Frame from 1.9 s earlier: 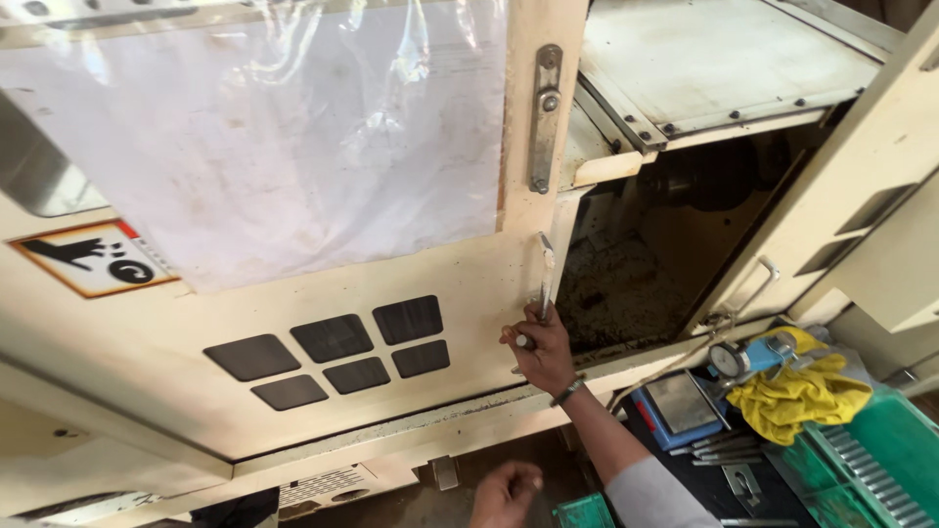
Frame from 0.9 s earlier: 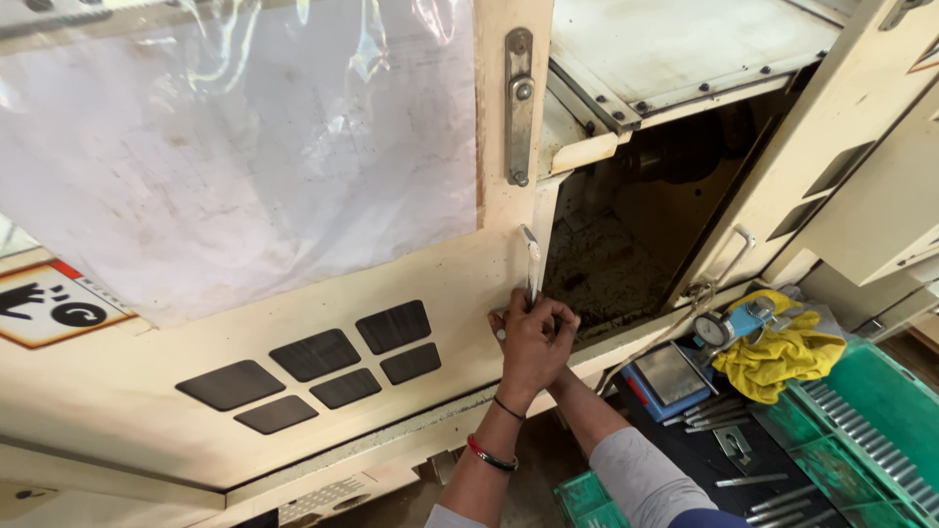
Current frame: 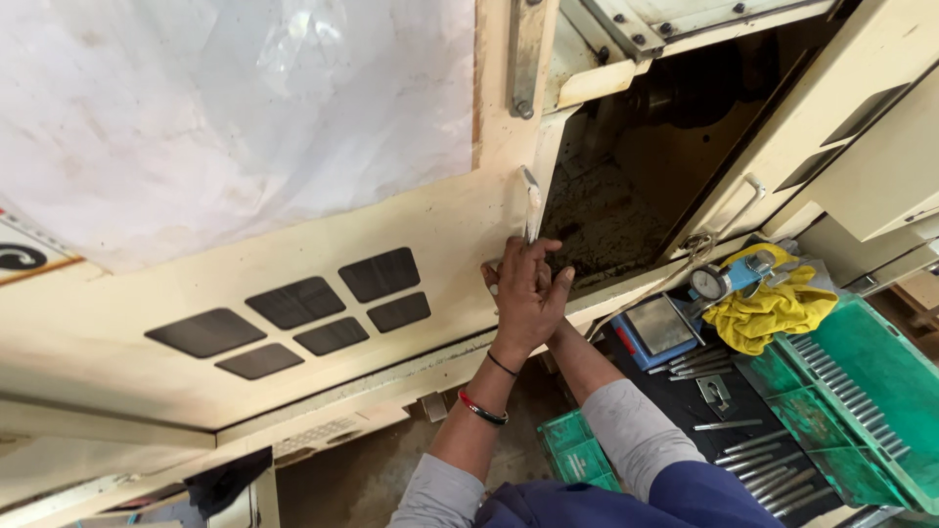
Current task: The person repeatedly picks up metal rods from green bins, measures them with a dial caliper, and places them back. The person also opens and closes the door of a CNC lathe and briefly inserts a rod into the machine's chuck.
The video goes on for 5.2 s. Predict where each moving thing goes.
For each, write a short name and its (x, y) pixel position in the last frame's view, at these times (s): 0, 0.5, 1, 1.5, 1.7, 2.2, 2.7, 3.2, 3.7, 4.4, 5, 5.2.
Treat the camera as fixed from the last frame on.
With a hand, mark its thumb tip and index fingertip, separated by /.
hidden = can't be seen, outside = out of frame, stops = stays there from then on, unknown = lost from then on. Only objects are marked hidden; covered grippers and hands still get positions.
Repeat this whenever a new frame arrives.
steel rod: (494, 289) (529, 270) (568, 248) (563, 252) (563, 254) (561, 252) (557, 255) stops
left hand: (571, 271)/(557, 243) (546, 193)/(523, 175) (539, 190)/(545, 211) (541, 195)/(549, 210) (543, 196)/(549, 211) (542, 196)/(549, 207) (544, 199)/(553, 203) (539, 201)/(549, 217) (546, 203)/(554, 214) (547, 206)/(556, 210) (546, 207)/(554, 218) (547, 208)/(554, 219)
right hand: (491, 279)/(506, 268) (519, 272)/(519, 247) (548, 238)/(527, 214) (548, 243)/(528, 228) (542, 246)/(528, 230) (536, 248)/(527, 234) (531, 253)/(528, 241) (532, 249)/(527, 246) stops

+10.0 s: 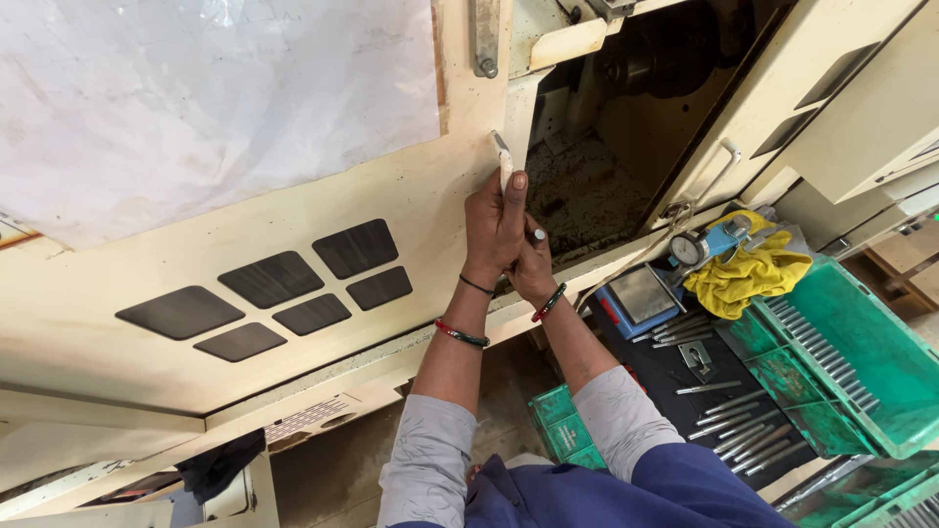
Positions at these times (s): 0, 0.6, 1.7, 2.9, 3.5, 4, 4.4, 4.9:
cream sliding lathe door: (248, 198) (248, 198) (248, 198) (248, 198) (248, 198) (245, 201) (209, 225) (33, 279)
steel rod: (537, 235) (537, 233) (537, 236) (538, 236) (536, 239) (536, 252) (520, 255) (392, 295)
left hand: (520, 177)/(528, 191) (519, 177)/(527, 190) (520, 177)/(528, 191) (520, 178)/(529, 190) (521, 179)/(529, 189) (523, 183)/(528, 191) (490, 195)/(501, 211) (298, 275)/(327, 285)
right hand: (510, 227)/(506, 226) (510, 228)/(504, 225) (509, 231)/(503, 225) (510, 230)/(504, 223) (509, 231)/(504, 229) (518, 249)/(518, 224) (487, 251)/(495, 249) (400, 232)/(385, 239)

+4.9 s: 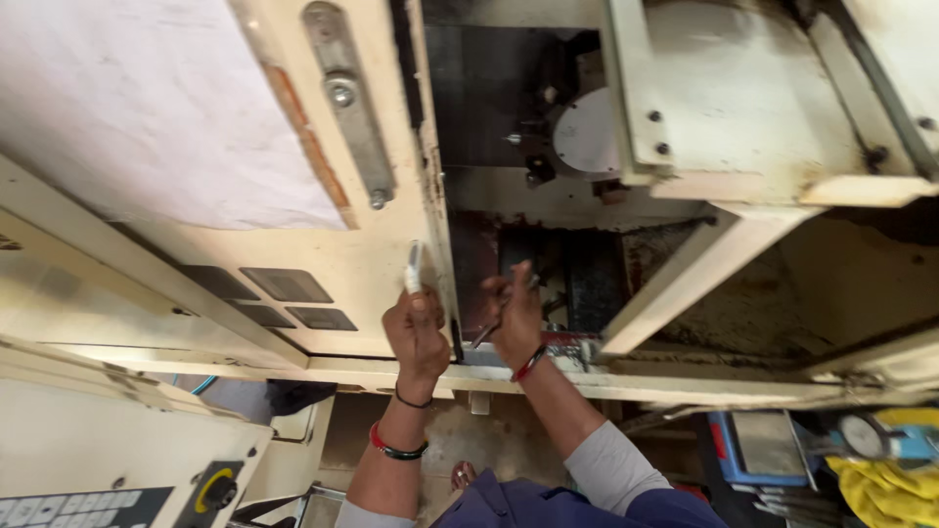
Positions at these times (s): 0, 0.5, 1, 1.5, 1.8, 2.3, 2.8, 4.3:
cream sliding lathe door: (235, 220) (52, 237) outside outside outside outside stops
steel rod: (491, 327) (433, 251) (431, 217) (429, 183) (418, 184) (398, 185) stops
steel rod: hidden (402, 180) (413, 194) (423, 209) (403, 217) (378, 230) (369, 236) (424, 200)
left hand: (415, 302)/(437, 311) (190, 312)/(229, 318) (149, 325)/(189, 331) (133, 321)/(175, 334) (135, 322)/(176, 337) (130, 330)/(170, 346) (125, 339)/(168, 354) (137, 328)/(177, 340)
right hand: (525, 273)/(509, 272) (442, 233)/(467, 218) (377, 170)/(397, 179) (431, 176)/(458, 168) (412, 179)/(446, 173) (389, 189)/(409, 176) (375, 197)/(403, 173) (423, 143)/(425, 147)

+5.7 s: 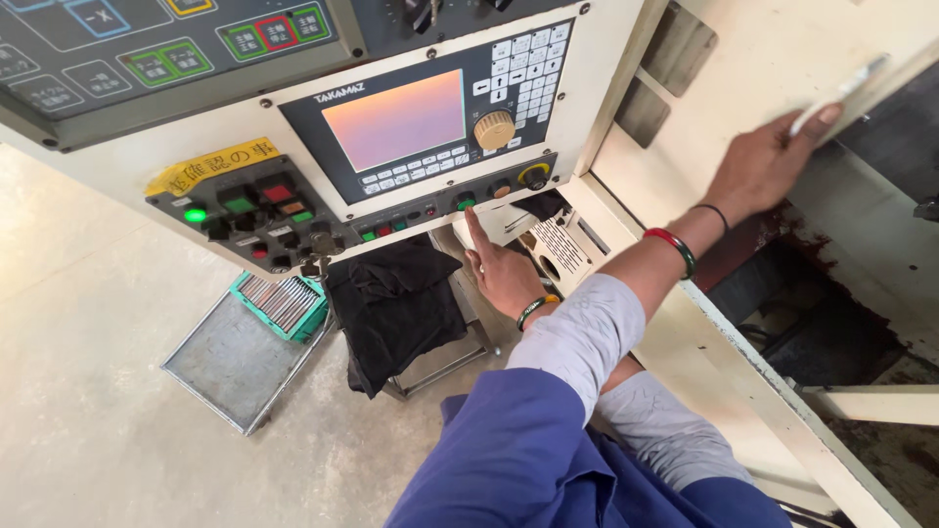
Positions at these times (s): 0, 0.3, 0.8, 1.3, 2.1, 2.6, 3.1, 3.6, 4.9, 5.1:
cream sliding lathe door: (756, 81) (804, 129) (783, 118) (850, 155) (848, 199) (847, 225) stops
steel rod: hidden hidden (720, 499) outside outside outside outside outside outside outside
left hand: (831, 111)/(810, 116) (924, 200)/(899, 195) outside outside outside outside outside outside outside outside
right hand: (470, 257)/(474, 208) (495, 281)/(490, 234) (775, 481)/(776, 473) outside outside outside outside outside outside outside

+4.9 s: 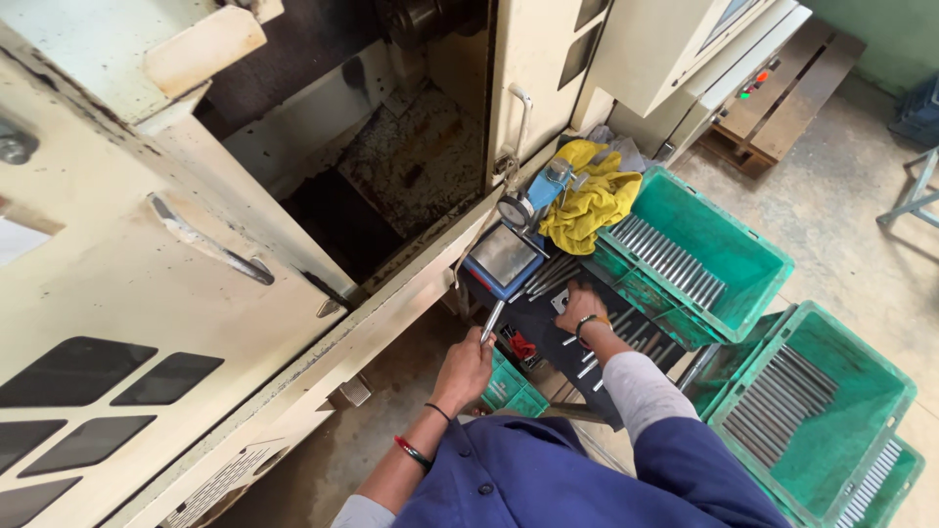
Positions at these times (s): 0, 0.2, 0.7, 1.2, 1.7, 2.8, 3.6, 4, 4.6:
steel rod: (491, 321) (489, 317) (455, 300) (407, 320) (375, 342) (266, 399) (289, 396) (318, 397) (343, 400)
flat metal snap gauge: (563, 301) (555, 296) (482, 300) (465, 344) (436, 371) (365, 375) (356, 394) (379, 387) (384, 395)
left hand: (489, 339)/(489, 339) (488, 334)/(488, 334) (482, 319)/(465, 311) (425, 327)/(418, 326) (392, 356)/(390, 362) (298, 394)/(301, 390) (320, 399)/(323, 398) (322, 413)/(313, 397) (333, 422)/(318, 401)
right hand: (558, 319)/(570, 286) (549, 313)/(560, 290) (510, 277)/(488, 283) (472, 322)/(460, 310) (438, 355)/(412, 336) (390, 338)/(365, 351) (365, 372)/(348, 389) (372, 343)/(371, 369) (370, 354)/(368, 378)

